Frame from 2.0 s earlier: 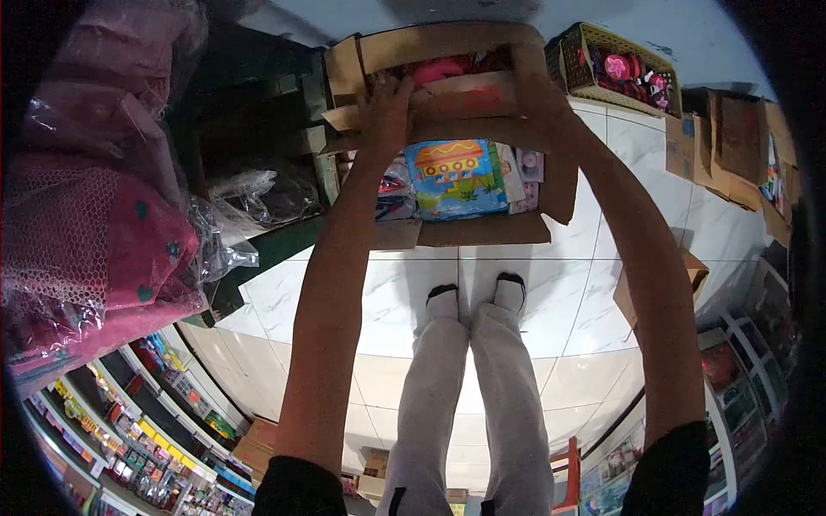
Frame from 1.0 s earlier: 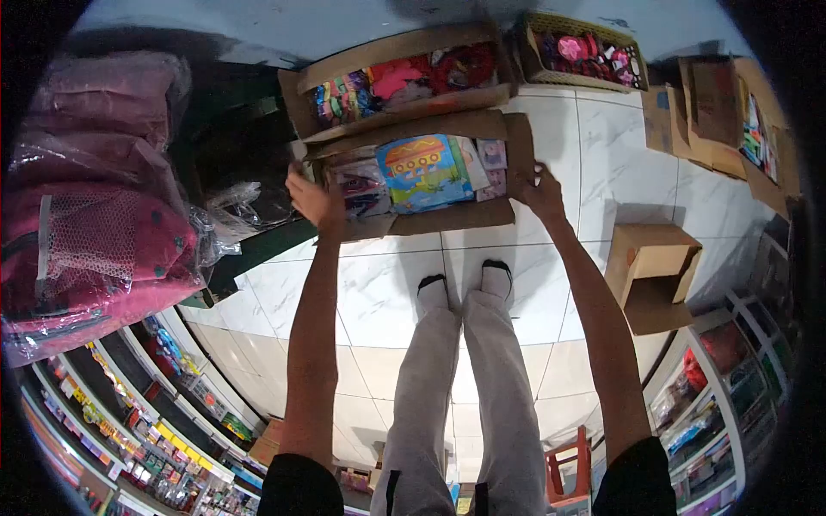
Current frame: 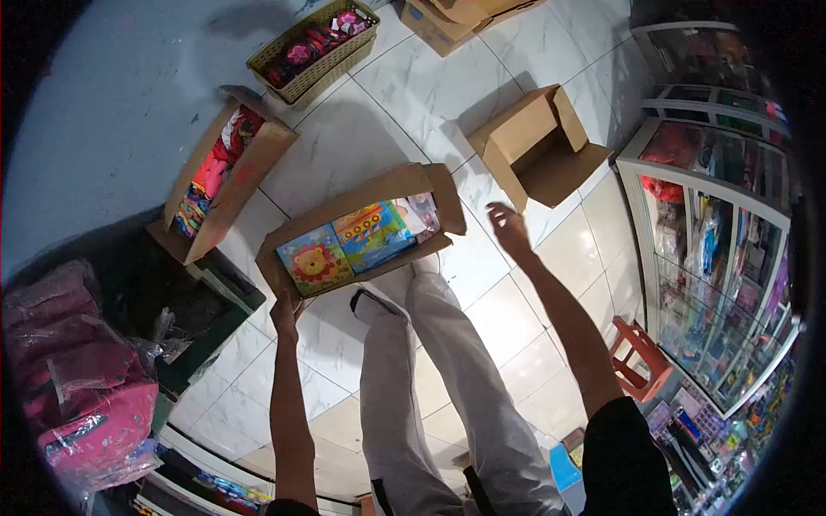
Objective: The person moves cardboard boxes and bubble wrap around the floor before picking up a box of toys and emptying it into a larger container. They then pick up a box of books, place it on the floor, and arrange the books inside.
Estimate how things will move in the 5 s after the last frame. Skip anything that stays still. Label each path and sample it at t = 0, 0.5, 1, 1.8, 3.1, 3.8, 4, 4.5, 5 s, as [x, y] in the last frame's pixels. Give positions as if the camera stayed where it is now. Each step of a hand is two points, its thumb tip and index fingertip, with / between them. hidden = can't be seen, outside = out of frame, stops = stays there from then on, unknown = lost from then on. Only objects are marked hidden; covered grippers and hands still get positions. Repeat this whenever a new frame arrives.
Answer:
cardboard box of colorful children's books: [359, 240] [361, 243] [363, 249] [384, 383] [476, 459] stops
empty cardboard box with orange tape: [537, 148] [535, 145] [499, 172] [422, 240] outside outside outside [364, 514] outside
left hand: [285, 291]/[289, 290] [308, 295]/[303, 293] [320, 312]/[323, 310] [405, 417]/[408, 410] [499, 478]/[515, 476] outside outside outside/[389, 515] outside
right hand: [488, 217]/[489, 209] [501, 186]/[508, 161] [457, 217]/[463, 215] [421, 332]/[415, 323] outside outside outside outside outside

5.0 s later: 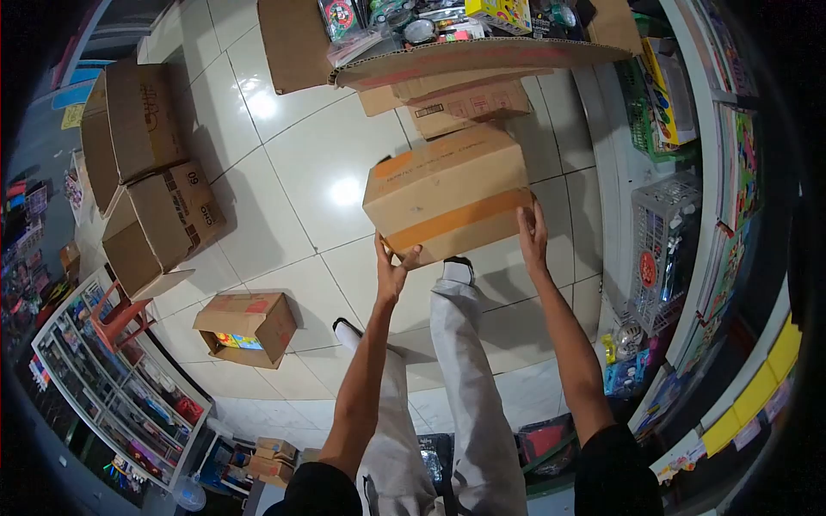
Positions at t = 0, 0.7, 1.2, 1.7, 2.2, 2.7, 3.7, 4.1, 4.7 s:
empty cardboard box with orange tape: [449, 193] [469, 193] [510, 211] [479, 172] [486, 166] [484, 157] [520, 288] [486, 253] [445, 209]
left hand: [417, 248]/[383, 226] [369, 228]/[390, 223] [441, 257]/[437, 232] [398, 170]/[404, 177] [415, 197]/[427, 163] [407, 171]/[414, 154] [428, 304]/[437, 193] [394, 206]/[363, 188] [367, 211]/[350, 211]
right hand: [521, 210]/[528, 194] [559, 204]/[547, 201] [579, 235]/[573, 227] [562, 185]/[551, 186] [570, 172]/[557, 183] [570, 176]/[560, 177] [596, 294]/[580, 280] [560, 272]/[543, 261] [533, 151]/[533, 147]

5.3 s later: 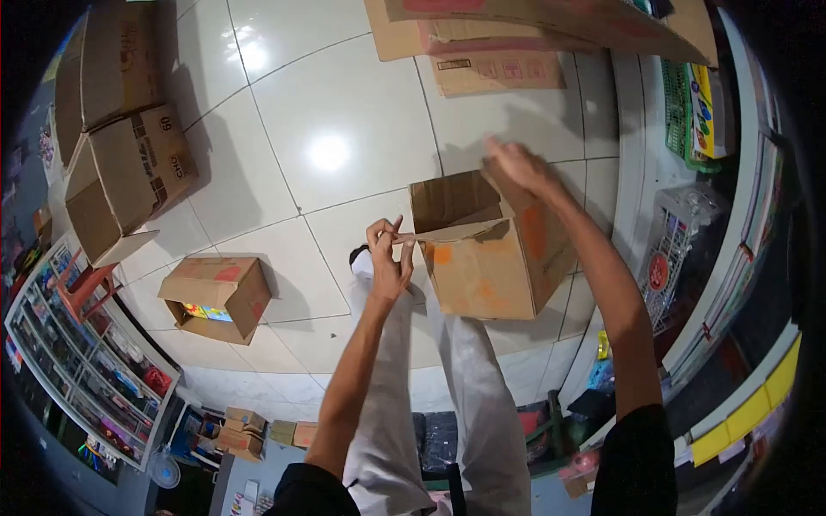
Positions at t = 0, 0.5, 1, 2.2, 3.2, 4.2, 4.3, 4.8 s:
cardboard box of colorful children's books: [214, 298] [214, 298] [214, 298] [214, 298] [214, 298] [209, 304] [208, 305] [168, 324]
empty cardboard box with orange tape: [493, 245] [492, 191] [465, 143] [472, 144] [422, 139] stops
left hand: [410, 237]/[404, 234] [368, 166]/[370, 160] [362, 143]/[361, 144] [373, 154]/[389, 164] [269, 298]/[256, 289] [201, 329]/[213, 328] [204, 329]/[214, 331] [165, 354]/[176, 356]
right hand: [486, 142]/[501, 163] [538, 56]/[549, 74] [468, 65]/[480, 49] [490, 58]/[489, 49] [482, 242]/[492, 230] [200, 294]/[204, 291] [195, 297]/[199, 294] [152, 332]/[156, 325]

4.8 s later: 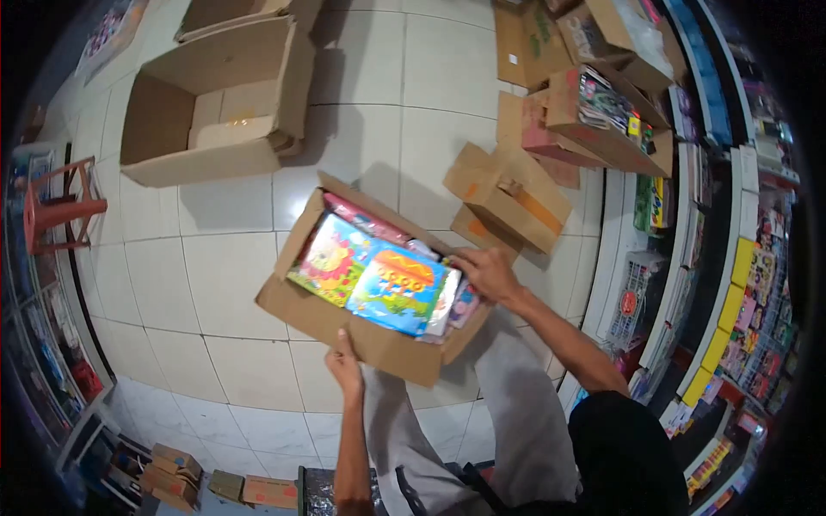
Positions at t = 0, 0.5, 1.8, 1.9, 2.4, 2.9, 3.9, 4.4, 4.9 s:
cardboard box of colorful children's books: [377, 280] [543, 217] [582, 199] [586, 198] [580, 217] [563, 239] [582, 188] [579, 211] [561, 219]
left hand: [342, 332]/[356, 338] [517, 254]/[516, 262] [538, 218]/[508, 208] [564, 204]/[528, 179] [515, 198]/[503, 198] [499, 216]/[480, 229] [528, 143]/[505, 152] [526, 170]/[508, 177] [504, 171]/[488, 177]
right hand: [459, 262]/[456, 256] [607, 207]/[605, 203] [627, 195]/[635, 186] [621, 202]/[624, 200] [619, 234]/[614, 241] [605, 255]/[601, 262] [620, 207]/[618, 211] [614, 238]/[612, 241] [600, 241]/[595, 250]

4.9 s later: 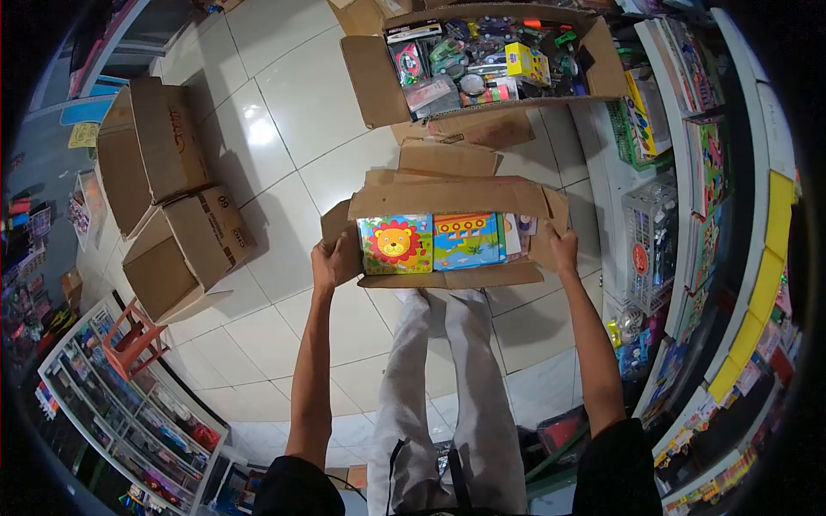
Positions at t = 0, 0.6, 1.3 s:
cardboard box of colorful children's books: [445, 236] [452, 226] [455, 215]
left hand: [342, 234]/[342, 239] [352, 221]/[350, 231] [351, 216]/[348, 227]
right hand: [546, 221]/[552, 229] [551, 208]/[559, 219] [560, 197]/[562, 204]

